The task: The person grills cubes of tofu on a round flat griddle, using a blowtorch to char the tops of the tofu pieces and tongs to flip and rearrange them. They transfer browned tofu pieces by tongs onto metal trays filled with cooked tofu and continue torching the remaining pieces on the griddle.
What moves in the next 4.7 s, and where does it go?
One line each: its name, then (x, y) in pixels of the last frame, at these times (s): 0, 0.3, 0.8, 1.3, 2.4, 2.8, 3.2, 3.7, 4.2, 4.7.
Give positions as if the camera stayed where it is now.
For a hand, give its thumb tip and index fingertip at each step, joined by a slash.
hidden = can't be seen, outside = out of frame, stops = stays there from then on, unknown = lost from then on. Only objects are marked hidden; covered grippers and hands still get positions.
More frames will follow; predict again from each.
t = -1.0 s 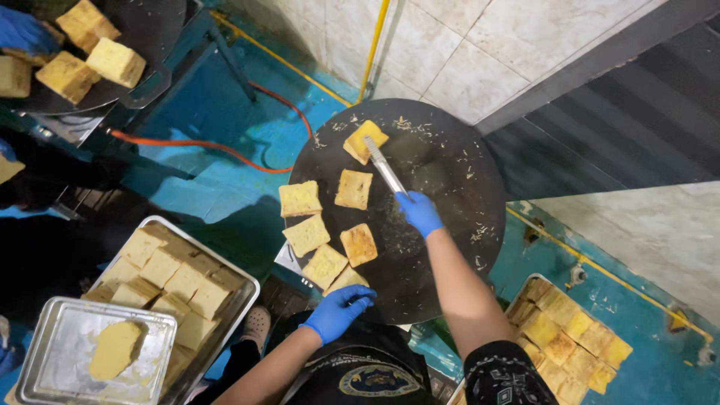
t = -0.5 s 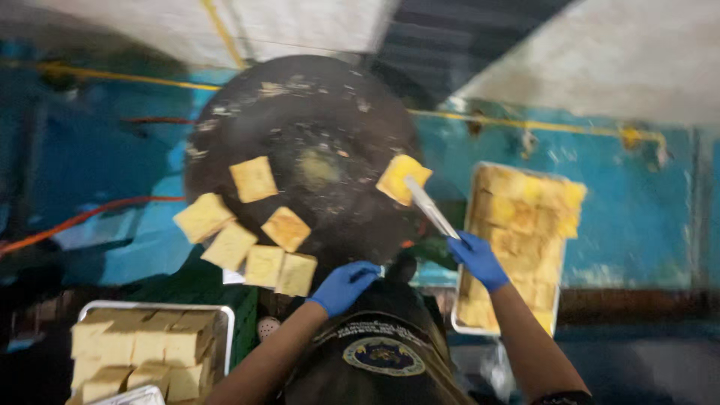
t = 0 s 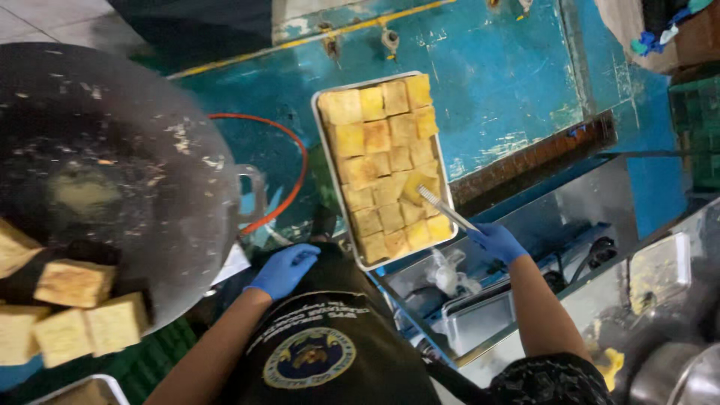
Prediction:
metal tongs: (447, 210) (429, 177) (440, 168) (417, 176) (167, 269) (117, 278) (110, 278) (327, 242) (430, 203) (438, 203)
yellow grilled tofu piece: (419, 188) (395, 168) (398, 160) (385, 162) stops
browned tofu piece: (74, 282) (74, 282) (74, 282) (74, 282) (77, 258) (87, 252) (84, 262) (296, 202) (413, 167) (406, 156)
left hand: (321, 255)/(324, 247) (350, 242)/(350, 235) (354, 233)/(351, 228) (356, 234)/(354, 230) (88, 269)/(94, 265) (51, 268)/(51, 260) (38, 268)/(47, 255) (203, 229)/(205, 217) (332, 244)/(333, 233) (346, 243)/(344, 233)
right hand: (456, 225)/(456, 225) (440, 185)/(443, 181) (447, 179)/(449, 172) (420, 186)/(422, 184) (190, 276)/(211, 270) (129, 290)/(146, 279) (122, 289)/(140, 279) (331, 260)/(328, 257) (427, 207)/(420, 213) (436, 208)/(443, 206)

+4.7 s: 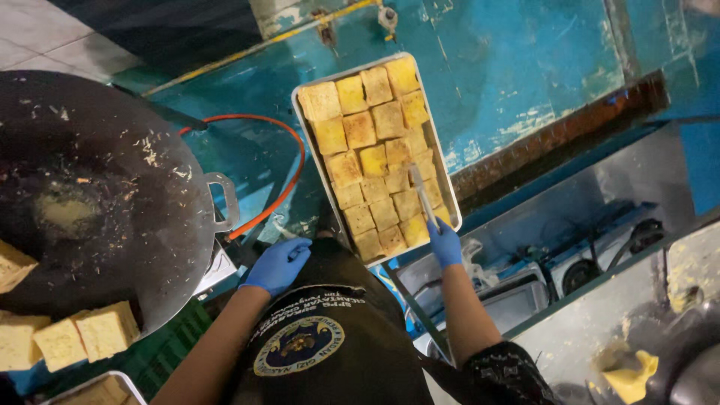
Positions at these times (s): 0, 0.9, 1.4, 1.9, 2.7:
metal tongs: (424, 197) (352, 164) (33, 293) outside (129, 226)
golden speckled tofu piece: (12, 266) (12, 266) outside outside (139, 201)
left hand: (316, 248)/(317, 236) (258, 257)/(260, 250) outside outside (13, 240)/(8, 222)
right hand: (420, 203)/(432, 199) (343, 180)/(346, 194) (44, 303)/(67, 298) outside (150, 246)/(152, 231)

